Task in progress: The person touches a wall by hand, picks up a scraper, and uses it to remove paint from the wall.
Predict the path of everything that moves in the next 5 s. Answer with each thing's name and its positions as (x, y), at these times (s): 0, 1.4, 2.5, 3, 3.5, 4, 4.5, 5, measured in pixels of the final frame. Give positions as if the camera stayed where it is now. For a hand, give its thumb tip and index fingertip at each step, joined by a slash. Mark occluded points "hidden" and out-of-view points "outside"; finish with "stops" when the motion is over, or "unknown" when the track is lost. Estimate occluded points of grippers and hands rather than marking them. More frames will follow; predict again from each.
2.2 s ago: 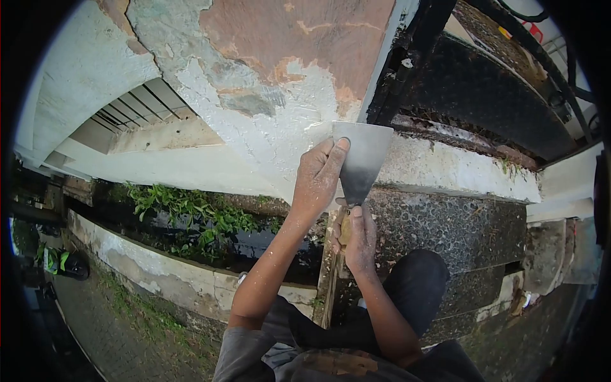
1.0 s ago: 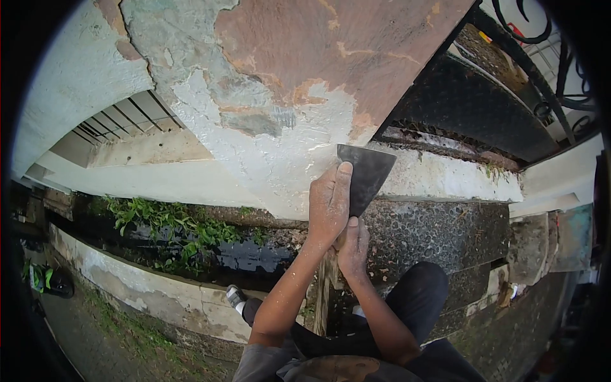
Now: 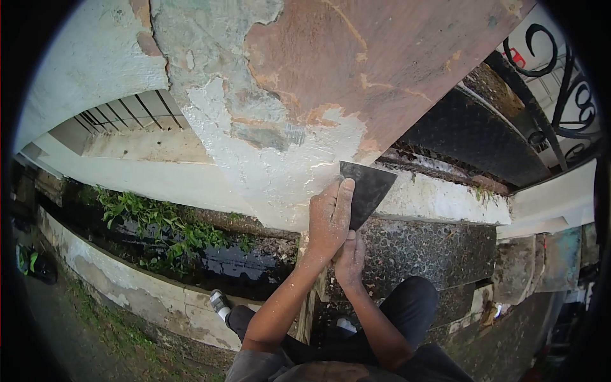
metal paint scraper with wooden handle: (363, 199) (362, 201) (368, 188) (364, 187) (365, 180) (364, 193) (359, 201) (354, 209)
left hand: (348, 177)/(346, 197) (345, 176)/(345, 199) (346, 158)/(350, 184) (348, 169)/(347, 186) (347, 156)/(350, 184) (350, 170)/(345, 198) (344, 186)/(346, 201) (343, 192)/(341, 207)
right hand: (353, 230)/(338, 225) (355, 234)/(341, 227) (356, 233)/(342, 225) (354, 225)/(341, 225) (358, 226)/(344, 214) (358, 231)/(341, 229) (352, 239)/(334, 234) (344, 242)/(330, 233)

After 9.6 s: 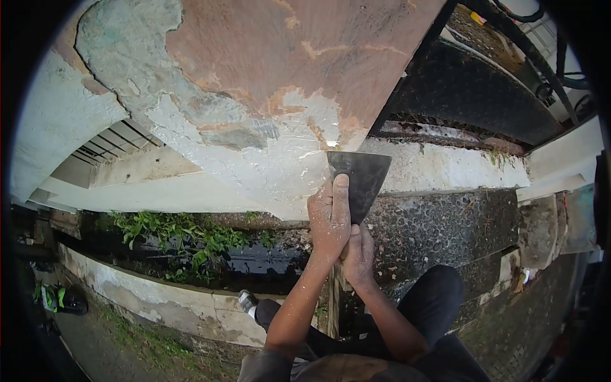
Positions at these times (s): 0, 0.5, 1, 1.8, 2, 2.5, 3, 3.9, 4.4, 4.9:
metal paint scraper with wooden handle: (359, 195) (359, 195) (358, 193) (361, 187) (360, 189) (359, 189) (358, 187) (363, 186) (364, 188) (365, 182)
left hand: (338, 177)/(342, 194) (339, 174)/(343, 196) (341, 171)/(342, 199) (338, 150)/(338, 189) (342, 155)/(336, 194) (340, 162)/(340, 191) (337, 164)/(333, 196) (345, 162)/(347, 195) (345, 172)/(343, 207) (343, 160)/(340, 198)
right hand: (356, 225)/(340, 219) (352, 221)/(338, 215) (353, 226)/(338, 221) (357, 223)/(338, 221) (357, 218)/(340, 220) (358, 215)/(340, 214) (353, 216)/(337, 215) (365, 222)/(343, 220) (362, 222)/(343, 233) (363, 218)/(345, 240)

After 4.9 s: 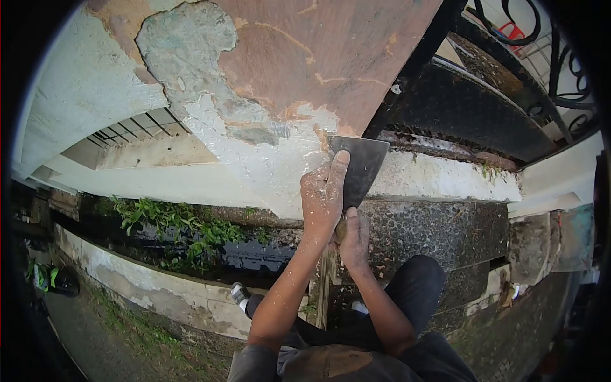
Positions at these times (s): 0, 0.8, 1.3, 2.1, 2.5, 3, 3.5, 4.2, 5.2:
metal paint scraper with wooden handle: (356, 180) (354, 182) (357, 179) (342, 183) (342, 182) (344, 182) (340, 185) (344, 177) (403, 167)
left hand: (340, 159)/(335, 191) (338, 154)/(337, 189) (341, 161)/(351, 181) (324, 157)/(333, 185) (325, 163)/(336, 185) (328, 164)/(341, 173) (324, 163)/(338, 172) (327, 157)/(334, 187) (355, 175)/(332, 146)
right hand: (353, 209)/(337, 228) (352, 207)/(338, 223) (354, 206)/(338, 220) (343, 208)/(331, 222) (343, 212)/(331, 226) (344, 212)/(332, 222) (340, 211)/(328, 221) (351, 204)/(339, 220) (394, 194)/(379, 199)

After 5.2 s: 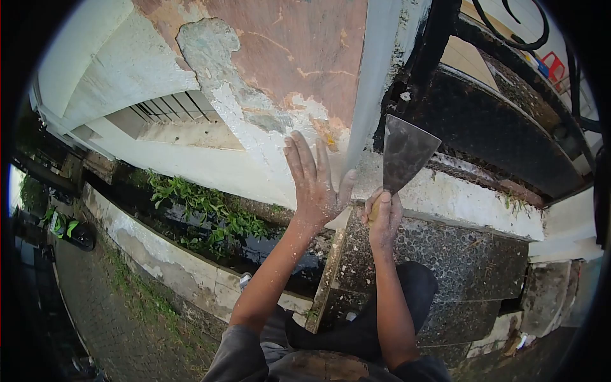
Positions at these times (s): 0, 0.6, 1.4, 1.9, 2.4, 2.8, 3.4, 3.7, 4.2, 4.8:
metal paint scraper with wooden handle: (400, 169) (405, 170) (346, 177) (346, 174) (344, 179) (341, 170) (343, 171) (344, 175) (343, 176) (342, 164)
left hand: (350, 169)/(326, 137) (324, 257)/(331, 241) (322, 155)/(336, 165) (330, 147)/(339, 165) (328, 149)/(336, 165) (325, 140)/(330, 163) (330, 145)/(327, 170) (332, 144)/(330, 169) (329, 138)/(327, 166) (325, 136)/(332, 156)
right hand: (387, 192)/(375, 198) (388, 197)/(377, 203) (345, 206)/(335, 203) (340, 208)/(329, 204) (337, 204)/(326, 209) (334, 198)/(324, 202) (332, 200)/(319, 196) (334, 199)/(322, 192) (335, 200)/(322, 204) (334, 194)/(320, 190)

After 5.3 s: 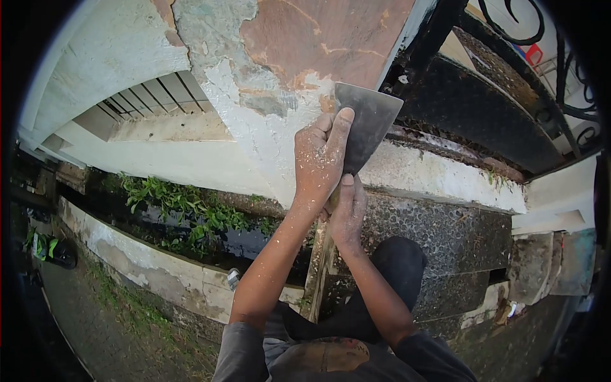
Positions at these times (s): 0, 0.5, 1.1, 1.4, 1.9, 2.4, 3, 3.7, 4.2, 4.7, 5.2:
metal paint scraper with wooden handle: (359, 139) (353, 151) (349, 155) (351, 144) (355, 147) (347, 157) (351, 148) (345, 144) (338, 141) (334, 133) (336, 143)
left hand: (347, 111)/(342, 144) (337, 126)/(334, 154) (334, 128)/(327, 158) (334, 119)/(329, 150) (340, 115)/(342, 142) (331, 125)/(329, 154) (327, 122)/(330, 151) (319, 120)/(324, 149) (311, 113)/(327, 139) (315, 114)/(321, 139) (317, 114)/(321, 142)
right hand: (351, 175)/(331, 170) (348, 182)/(336, 191) (341, 181)/(332, 192) (347, 175)/(335, 184) (349, 176)/(336, 187) (344, 184)/(333, 194) (349, 180)/(343, 190) (343, 179)/(336, 188) (339, 176)/(332, 186) (332, 167)/(324, 177) (330, 176)/(324, 186)

